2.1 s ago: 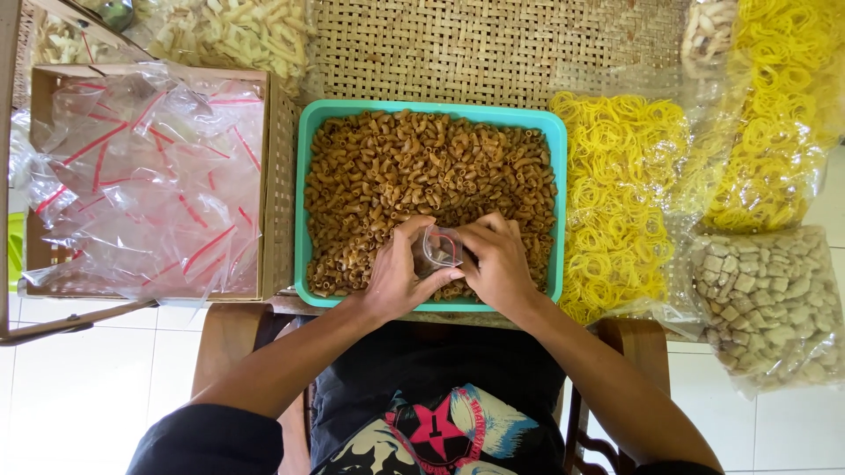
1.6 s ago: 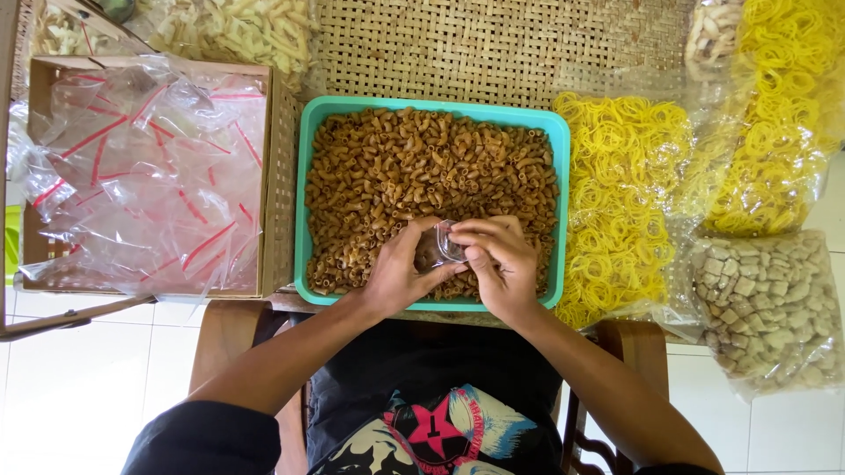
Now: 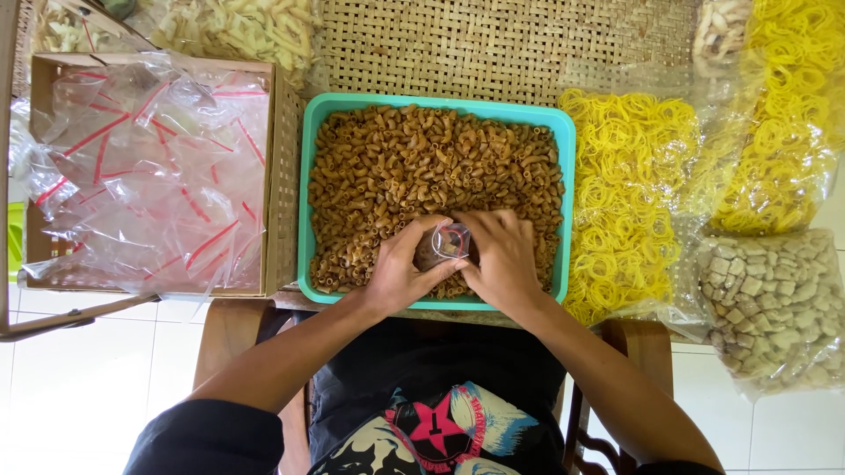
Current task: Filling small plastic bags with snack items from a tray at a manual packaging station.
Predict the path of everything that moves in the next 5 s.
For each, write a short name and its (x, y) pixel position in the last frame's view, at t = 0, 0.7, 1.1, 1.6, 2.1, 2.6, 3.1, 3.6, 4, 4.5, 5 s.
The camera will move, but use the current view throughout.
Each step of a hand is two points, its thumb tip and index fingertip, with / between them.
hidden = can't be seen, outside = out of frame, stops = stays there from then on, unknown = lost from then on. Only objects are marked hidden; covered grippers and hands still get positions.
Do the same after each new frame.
right hand: (457, 254)/(456, 221) (487, 220)/(479, 215) (470, 256)/(451, 212) (447, 252)/(456, 240) (481, 225)/(475, 212) (474, 225)/(472, 203) (450, 255)/(451, 244) (481, 227)/(474, 215) (471, 225)/(468, 202) (454, 249)/(454, 240) (462, 247)/(463, 231)

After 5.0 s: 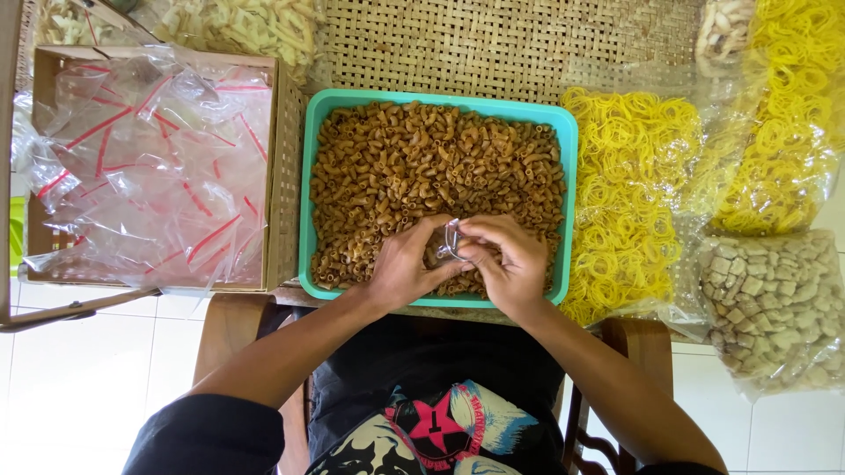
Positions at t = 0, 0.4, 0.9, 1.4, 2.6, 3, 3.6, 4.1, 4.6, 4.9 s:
right hand: (463, 244)/(464, 228) (462, 230)/(464, 210) (471, 224)/(465, 215) (481, 230)/(466, 225) (483, 225)/(470, 215) (450, 247)/(452, 237) (477, 238)/(464, 235) (467, 224)/(473, 215) (463, 232)/(465, 227) (465, 235)/(462, 231)

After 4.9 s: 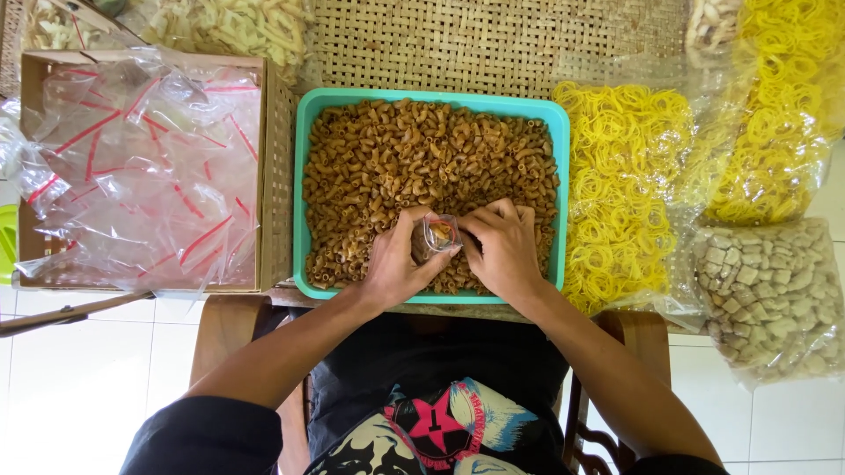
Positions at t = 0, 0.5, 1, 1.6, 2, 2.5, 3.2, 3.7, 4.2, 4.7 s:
small clear zip bag with red seal: (437, 235) (439, 235) (438, 239) (441, 242) (419, 232) (436, 235) (438, 240) (428, 243) (436, 241) (443, 240)
left hand: (454, 251)/(435, 215) (456, 249)/(435, 212) (458, 258)/(442, 218) (460, 260)/(443, 219) (438, 236)/(417, 215) (453, 249)/(431, 216) (455, 256)/(439, 223) (453, 251)/(425, 227) (454, 255)/(435, 220) (446, 233)/(450, 222)
right hand: (460, 230)/(456, 226) (458, 237)/(453, 232) (453, 235)/(447, 227) (455, 240)/(461, 235) (470, 209)/(493, 178) (465, 215)/(465, 211) (461, 237)/(442, 216) (455, 226)/(466, 196) (442, 262)/(432, 233) (459, 230)/(465, 205)

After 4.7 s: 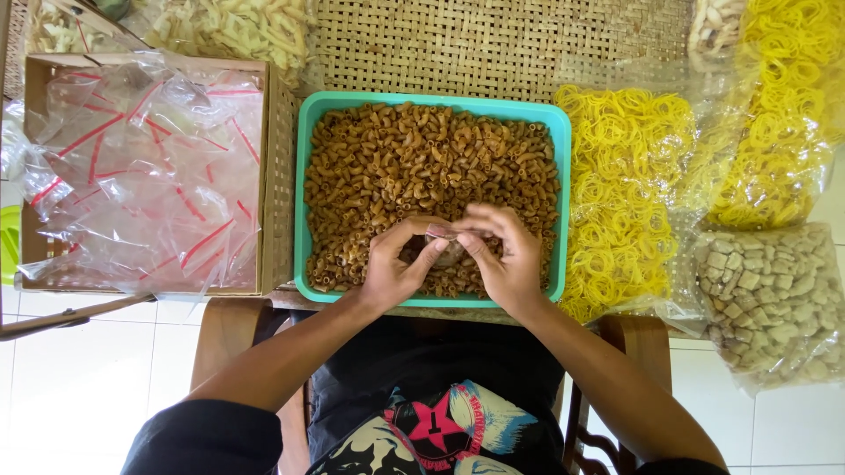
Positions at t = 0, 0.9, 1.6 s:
small clear zip bag with red seal: (444, 244) (443, 226) (439, 240)
right hand: (460, 235)/(466, 210) (446, 247)/(446, 207) (460, 233)/(450, 224)

